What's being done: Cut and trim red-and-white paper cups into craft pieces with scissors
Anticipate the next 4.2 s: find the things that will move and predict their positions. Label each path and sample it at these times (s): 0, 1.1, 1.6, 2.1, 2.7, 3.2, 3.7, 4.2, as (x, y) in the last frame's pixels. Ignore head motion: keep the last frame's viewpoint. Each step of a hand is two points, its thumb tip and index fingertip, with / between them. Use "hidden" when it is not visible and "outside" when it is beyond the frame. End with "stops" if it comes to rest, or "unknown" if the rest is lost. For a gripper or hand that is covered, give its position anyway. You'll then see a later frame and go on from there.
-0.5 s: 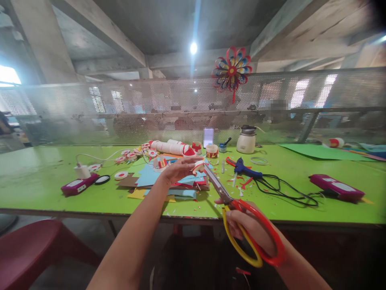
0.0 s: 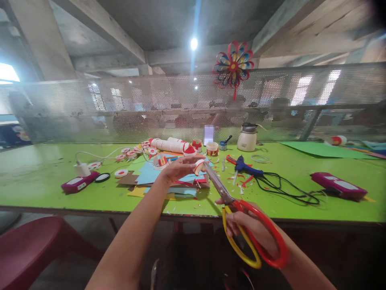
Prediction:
scissors with red and yellow handles: (231, 203) (230, 205) (230, 204) (230, 204) (230, 203) (231, 203) (238, 206) (238, 216)
left hand: (196, 166)/(205, 157) (204, 169)/(209, 153) (205, 170)/(209, 155) (205, 169)/(209, 154) (206, 169)/(209, 154) (206, 170)/(209, 154) (201, 168)/(207, 156) (193, 157)/(200, 164)
right hand: (229, 215)/(219, 208) (233, 214)/(222, 197) (234, 215)/(222, 196) (234, 214)/(222, 196) (234, 213)/(221, 195) (232, 213)/(221, 197) (236, 216)/(225, 205) (240, 231)/(231, 232)

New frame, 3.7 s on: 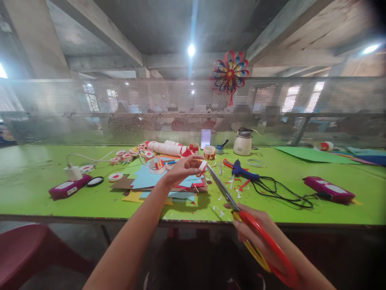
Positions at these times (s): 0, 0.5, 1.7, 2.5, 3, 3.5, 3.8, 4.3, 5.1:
scissors with red and yellow handles: (238, 210) (238, 221) (239, 218) (239, 220) (239, 221) (239, 219) (239, 218) (239, 216) (242, 218)
small round red-and-white paper cup piece: (203, 166) (195, 168) (196, 173) (195, 175) (195, 177) stops
left hand: (200, 172)/(206, 159) (192, 160)/(199, 168) (190, 164)/(198, 173) (191, 167)/(201, 178) (192, 167)/(197, 181) (194, 168)/(199, 181) stops
right hand: (235, 221)/(224, 210) (241, 237)/(231, 238) (237, 233)/(221, 222) (238, 236)/(229, 227) (234, 232)/(224, 228) (236, 231)/(226, 226) (237, 228)/(229, 224) (235, 227)/(235, 235) (238, 227)/(229, 226)

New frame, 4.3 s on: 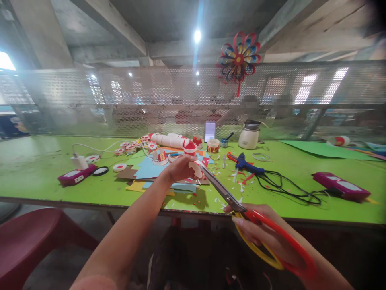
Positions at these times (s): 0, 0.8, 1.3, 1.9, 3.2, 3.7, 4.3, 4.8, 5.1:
scissors with red and yellow handles: (240, 209) (243, 211) (244, 212) (243, 215) (241, 211) (243, 212) stops
small round red-and-white paper cup piece: (196, 169) (198, 170) (199, 170) (201, 168) (199, 171) (200, 173) (202, 173) stops
left hand: (196, 159)/(200, 171) (198, 161)/(201, 171) (199, 162)/(202, 171) (199, 161)/(202, 169) (198, 163)/(202, 172) (201, 164)/(203, 176) (202, 165)/(207, 174) (206, 166)/(217, 174) (205, 164)/(213, 171)
right hand: (236, 219)/(236, 227) (238, 220)/(230, 218) (239, 220)/(234, 221) (241, 226)/(232, 221) (239, 221)/(228, 215) (239, 221)/(230, 218) (241, 222)/(232, 219) stops

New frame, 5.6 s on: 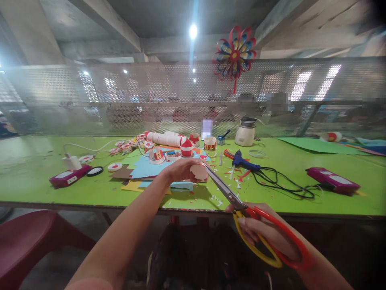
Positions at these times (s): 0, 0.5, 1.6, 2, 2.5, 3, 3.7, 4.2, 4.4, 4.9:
scissors with red and yellow handles: (241, 207) (241, 209) (242, 211) (242, 212) (249, 207) (247, 204) (242, 201) stops
left hand: (201, 163)/(208, 169) (201, 165)/(207, 171) (201, 166)/(207, 172) (199, 161)/(208, 166) (198, 155)/(211, 159) (197, 159)/(206, 168) (199, 160)/(208, 166) stops
right hand: (239, 219)/(228, 213) (239, 216)/(231, 213) (239, 219)/(231, 216) (241, 226)/(246, 239) (247, 220)/(236, 214) (252, 218)/(241, 216) (244, 207)/(231, 209) (246, 209)/(232, 209) (246, 208)/(232, 209) (245, 207)/(237, 214)

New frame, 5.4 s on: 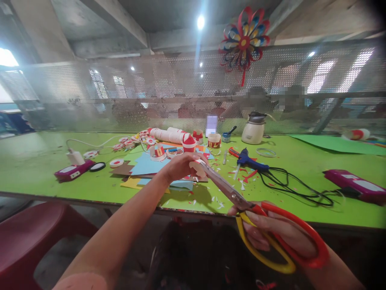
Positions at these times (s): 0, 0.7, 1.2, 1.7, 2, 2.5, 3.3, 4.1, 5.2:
left hand: (198, 158)/(208, 164) (199, 159)/(207, 167) (199, 160)/(207, 168) (199, 159)/(208, 168) (199, 159)/(208, 168) (199, 160)/(208, 169) (200, 156)/(213, 158) (203, 160)/(213, 158) (201, 162)/(209, 158)
right hand: (246, 214)/(233, 215) (244, 219)/(258, 232) (249, 220)/(242, 226) (247, 221)/(249, 231) (246, 218)/(241, 224) (246, 219)/(253, 235) (241, 220)/(236, 219) (236, 218)/(229, 211) (246, 217)/(261, 241)

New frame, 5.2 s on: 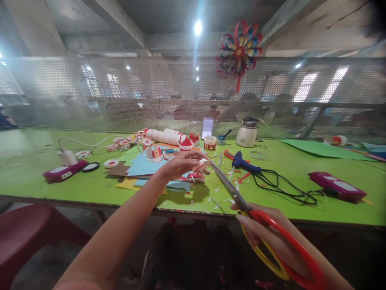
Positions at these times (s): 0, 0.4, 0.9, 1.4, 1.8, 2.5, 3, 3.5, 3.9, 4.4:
scissors with red and yellow handles: (245, 209) (250, 215) (241, 214) (237, 213) (238, 208) (239, 205) (238, 205) (238, 204) (237, 201) (239, 200)
small round red-and-white paper cup piece: (202, 164) (203, 163) (205, 161) stops
left hand: (200, 163)/(207, 160) (202, 165)/(209, 157) (207, 168)/(211, 149) (208, 165)/(209, 151) (210, 169)/(212, 153) (207, 165)/(209, 148) (210, 166)/(209, 150) (210, 168)/(212, 148) stops
right hand: (242, 215)/(256, 237) (244, 226)/(245, 236) (240, 222)/(232, 207) (240, 225)/(228, 203) (244, 219)/(234, 197) (245, 219)/(237, 195) (244, 221)/(230, 196) (246, 219)/(234, 196) (246, 217)/(234, 196) (249, 215)/(236, 194)

